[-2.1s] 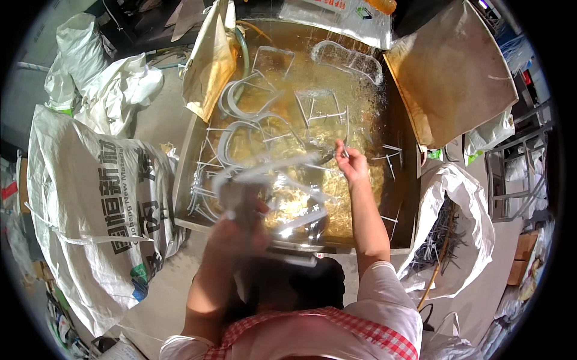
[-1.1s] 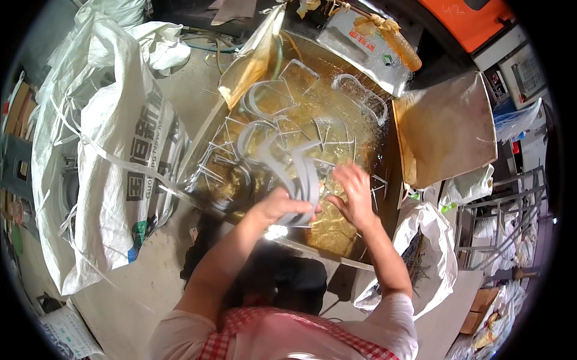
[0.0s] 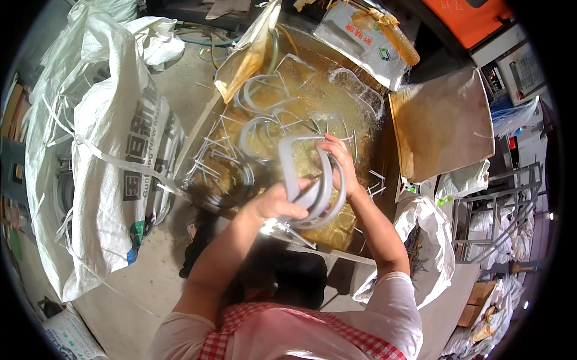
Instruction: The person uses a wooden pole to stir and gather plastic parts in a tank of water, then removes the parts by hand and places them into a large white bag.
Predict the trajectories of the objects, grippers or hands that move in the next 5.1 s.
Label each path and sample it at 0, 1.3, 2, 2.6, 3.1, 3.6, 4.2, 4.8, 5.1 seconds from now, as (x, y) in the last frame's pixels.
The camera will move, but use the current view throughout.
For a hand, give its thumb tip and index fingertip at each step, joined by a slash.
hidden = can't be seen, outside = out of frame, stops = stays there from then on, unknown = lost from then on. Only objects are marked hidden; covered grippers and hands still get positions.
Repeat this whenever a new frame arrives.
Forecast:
large white woven bag with black lettering: (101, 162) (101, 162) (101, 162) (101, 162) (101, 162) (101, 162) (101, 162) (95, 156) (95, 151)
bunch of curved gray plastic handles: (311, 180) (314, 177) (310, 202) (325, 161) (291, 140) (325, 155) (234, 191) (45, 93) (87, 124)
left hand: (306, 217)/(323, 189) (282, 170)/(283, 165) (317, 207)/(327, 207) (302, 178)/(282, 145) (283, 163)/(280, 160) (283, 170)/(280, 154) (148, 212)/(45, 150) unknown
right hand: (318, 162)/(317, 147) (362, 157)/(354, 150) (315, 170)/(311, 151) (336, 158)/(339, 150) (357, 199)/(321, 178) (382, 250)/(399, 228) (268, 149)/(271, 115) (65, 72)/(70, 59) (95, 105)/(89, 89)

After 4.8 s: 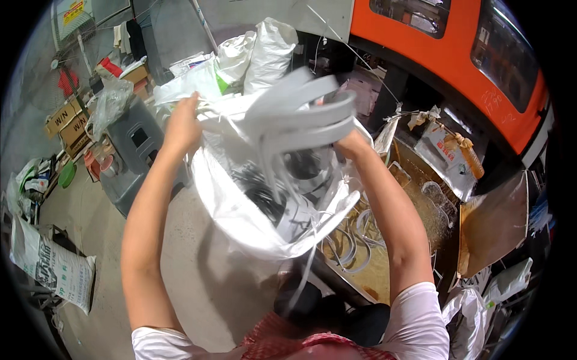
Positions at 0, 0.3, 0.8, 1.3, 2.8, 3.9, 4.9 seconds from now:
bunch of curved gray plastic handles: (299, 121) (282, 157) (292, 165) hidden hidden hidden hidden
bunch of curved gray plastic handles: (369, 226) (369, 226) (369, 226) (369, 226) (392, 269) (392, 239) (387, 254)
left hand: (201, 122)/(208, 102) (192, 114)/(202, 95) (211, 159)/(196, 113) (299, 162)/(314, 146) (390, 262)/(388, 259) (393, 250)/(394, 251) (393, 263)/(394, 260)
right hand: (314, 121)/(311, 113) (292, 148)/(287, 134) (326, 146)/(317, 130) (384, 260)/(386, 258) (396, 280)/(407, 277) (376, 284)/(374, 276) (403, 275)/(394, 278)

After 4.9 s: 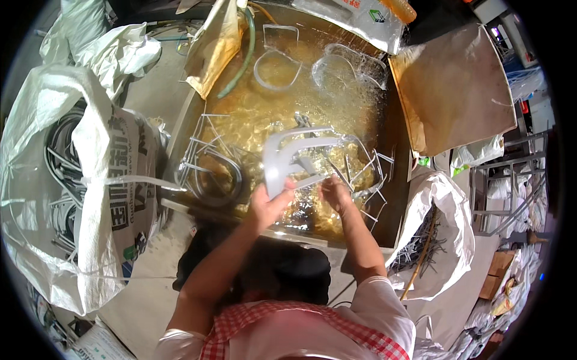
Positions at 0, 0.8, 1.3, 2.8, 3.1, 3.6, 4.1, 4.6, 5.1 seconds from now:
bunch of curved gray plastic handles: (296, 157) (277, 146) (311, 137) (293, 184) (303, 138) (276, 135) (279, 130) (295, 98) (32, 152)
left hand: (289, 194)/(290, 188) (237, 187)/(247, 174) (246, 175)/(250, 164) (281, 199)/(287, 168) (280, 186)/(238, 130) (268, 175)/(258, 156) (259, 179)/(246, 160) (147, 286)/(31, 238) (68, 306)/(60, 300)
right hand: (333, 173)/(322, 179) (360, 156)/(341, 145) (423, 136)/(413, 128) (300, 155)/(293, 140) (321, 135)/(320, 135) (335, 187)/(290, 169) (412, 245)/(433, 229) (272, 155)/(281, 130) (54, 178)/(51, 155)

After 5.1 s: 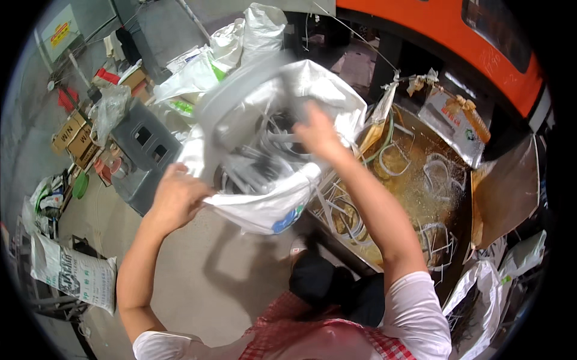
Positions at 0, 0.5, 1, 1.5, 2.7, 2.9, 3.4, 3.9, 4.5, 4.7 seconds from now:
large white woven bag with black lettering: (270, 153) (261, 139) (272, 156) stops
bunch of curved gray plastic handles: (435, 245) (435, 245) (435, 245) (437, 238) (423, 238) (413, 242) (420, 236) (422, 220) (407, 207) (411, 196)
left hand: (207, 208)/(211, 197) (230, 247)/(227, 209) (390, 262)/(394, 255) (383, 260)/(385, 253) (391, 244)/(390, 247) (388, 228)/(389, 233) (392, 232)/(392, 216) (405, 233)/(408, 222) (403, 225)/(403, 219) (399, 216)/(400, 210)
right hand: (298, 134)/(302, 121) (339, 153)/(341, 145) (414, 248)/(416, 244) (412, 250)/(418, 244) (402, 262)/(403, 257) (391, 270)/(390, 261) (440, 253)/(430, 250) (440, 242)/(436, 235) (421, 221)/(418, 212) (439, 221)/(429, 210)

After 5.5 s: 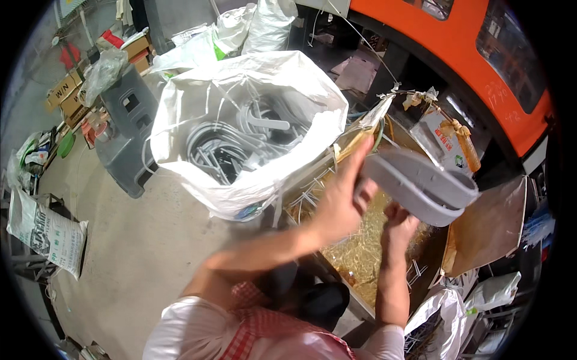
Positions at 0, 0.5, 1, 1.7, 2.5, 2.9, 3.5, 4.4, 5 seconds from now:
bunch of curved gray plastic handles: (419, 184) (267, 148) hidden hidden hidden hidden hidden hidden hidden
bunch of curved gray plastic handles: (322, 219) (322, 219) (322, 219) (321, 223) (361, 217) (371, 230) (384, 201) (288, 60) (286, 122)
left hand: (365, 184)/(365, 138) (240, 114)/(259, 105) (248, 116)/(259, 106) (323, 227)/(320, 220) (365, 234)/(369, 225) (373, 235)/(378, 236) (364, 219)/(354, 189) (260, 19)/(285, 3) (285, 113)/(293, 103)
right hand: (401, 193)/(399, 190) (285, 203)/(279, 197) (368, 221)/(371, 218) (329, 241)/(338, 239) (380, 235)/(392, 223) (383, 219)/(384, 208) (386, 224)/(395, 218) (336, 120)/(358, 111) (338, 118)/(338, 111)

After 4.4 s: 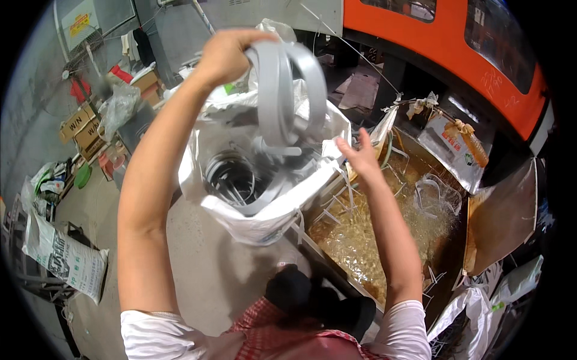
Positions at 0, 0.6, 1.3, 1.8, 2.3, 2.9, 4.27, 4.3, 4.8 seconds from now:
large white woven bag with black lettering: (257, 171) (265, 159) (250, 172) stops
bunch of curved gray plastic handles: (288, 94) (294, 150) hidden hidden hidden hidden hidden hidden hidden
bunch of thin gray plastic sprues: (332, 209) (332, 209) (332, 209) (345, 203) (337, 198) (346, 214) hidden hidden hidden
left hand: (260, 62)/(279, 45) (293, 142)/(299, 131) (369, 252)/(369, 250) (358, 251)/(360, 248) (354, 248)/(356, 243) (356, 242)/(358, 238) (369, 260)/(372, 253) (369, 261)/(372, 255) (363, 270)/(368, 264)
right hand: (337, 143)/(358, 132) (340, 142)/(340, 134) (356, 234)/(358, 227) (354, 217)/(355, 216) (328, 197)/(328, 199) (342, 213)/(340, 213) (423, 339)/(436, 333) (418, 331)/(426, 328) (417, 301)/(417, 301)

